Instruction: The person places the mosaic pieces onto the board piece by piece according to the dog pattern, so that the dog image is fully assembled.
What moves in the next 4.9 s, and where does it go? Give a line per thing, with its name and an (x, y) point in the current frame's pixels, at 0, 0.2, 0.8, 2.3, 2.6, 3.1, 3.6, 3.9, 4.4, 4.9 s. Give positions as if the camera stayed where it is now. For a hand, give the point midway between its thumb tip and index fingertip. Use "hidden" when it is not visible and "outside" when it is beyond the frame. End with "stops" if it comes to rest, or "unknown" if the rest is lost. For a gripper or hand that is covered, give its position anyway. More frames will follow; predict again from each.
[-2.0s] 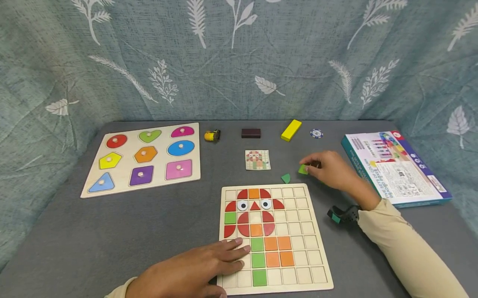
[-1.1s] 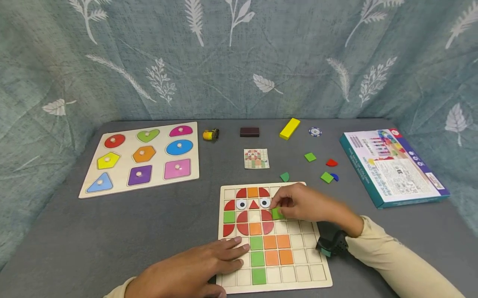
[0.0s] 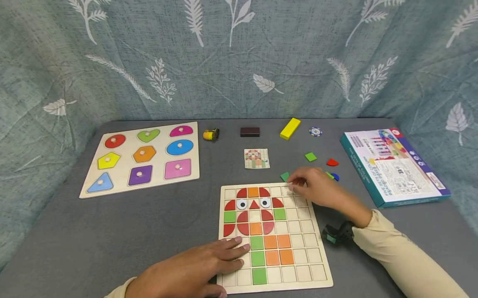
red quarter-circle tile: (332, 162) (332, 163) (331, 164) (298, 198) (288, 210) (281, 227) stops
right hand: (279, 184) (294, 171) (315, 162) (284, 195) (275, 207) (270, 223) (267, 222) (266, 223) (272, 196) (278, 173)

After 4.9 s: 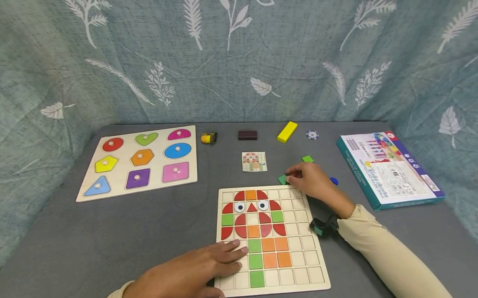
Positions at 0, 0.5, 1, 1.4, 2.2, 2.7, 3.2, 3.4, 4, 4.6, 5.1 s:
teal quarter-circle tile: (282, 179) (283, 174) (285, 174) (291, 182) (292, 230) (294, 242) stops
light green square tile: (326, 180) (326, 180) (326, 180) (326, 180) (326, 180) (326, 180) (326, 180) (325, 180) (323, 181) (320, 184) (305, 207)
right hand: (276, 176) (271, 171) (274, 172) (280, 180) (279, 225) (279, 236) (288, 207) (297, 191) (310, 178) (305, 182) (292, 203)

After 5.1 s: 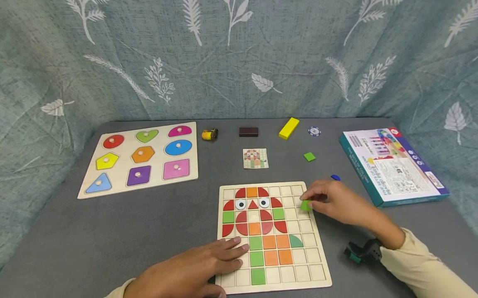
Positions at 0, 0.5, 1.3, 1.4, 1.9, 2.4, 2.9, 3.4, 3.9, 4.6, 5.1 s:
light green square tile: (306, 205) (299, 249) (299, 256) stops
light green square tile: (309, 156) (309, 156) (309, 156) (309, 156) (309, 156) (309, 157) (310, 160) (306, 174) (299, 214) (302, 264) (302, 274)
right hand: (293, 201) (284, 240) (281, 238) (281, 224) (287, 170) (295, 157) (296, 159) (294, 172) (287, 210) (286, 257) (287, 264)

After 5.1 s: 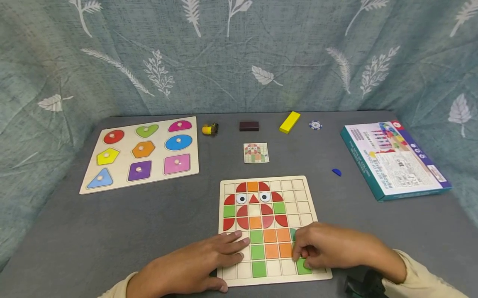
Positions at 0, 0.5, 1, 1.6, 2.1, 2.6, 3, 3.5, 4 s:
blue semicircle tile: (337, 172) (337, 172) (337, 172) (336, 172) (325, 183) (311, 212) (305, 235) (309, 236) (310, 238)
right hand: (288, 258) (295, 200) (321, 170) (321, 172) (313, 180) (298, 210) (292, 230) (295, 233) (294, 229)

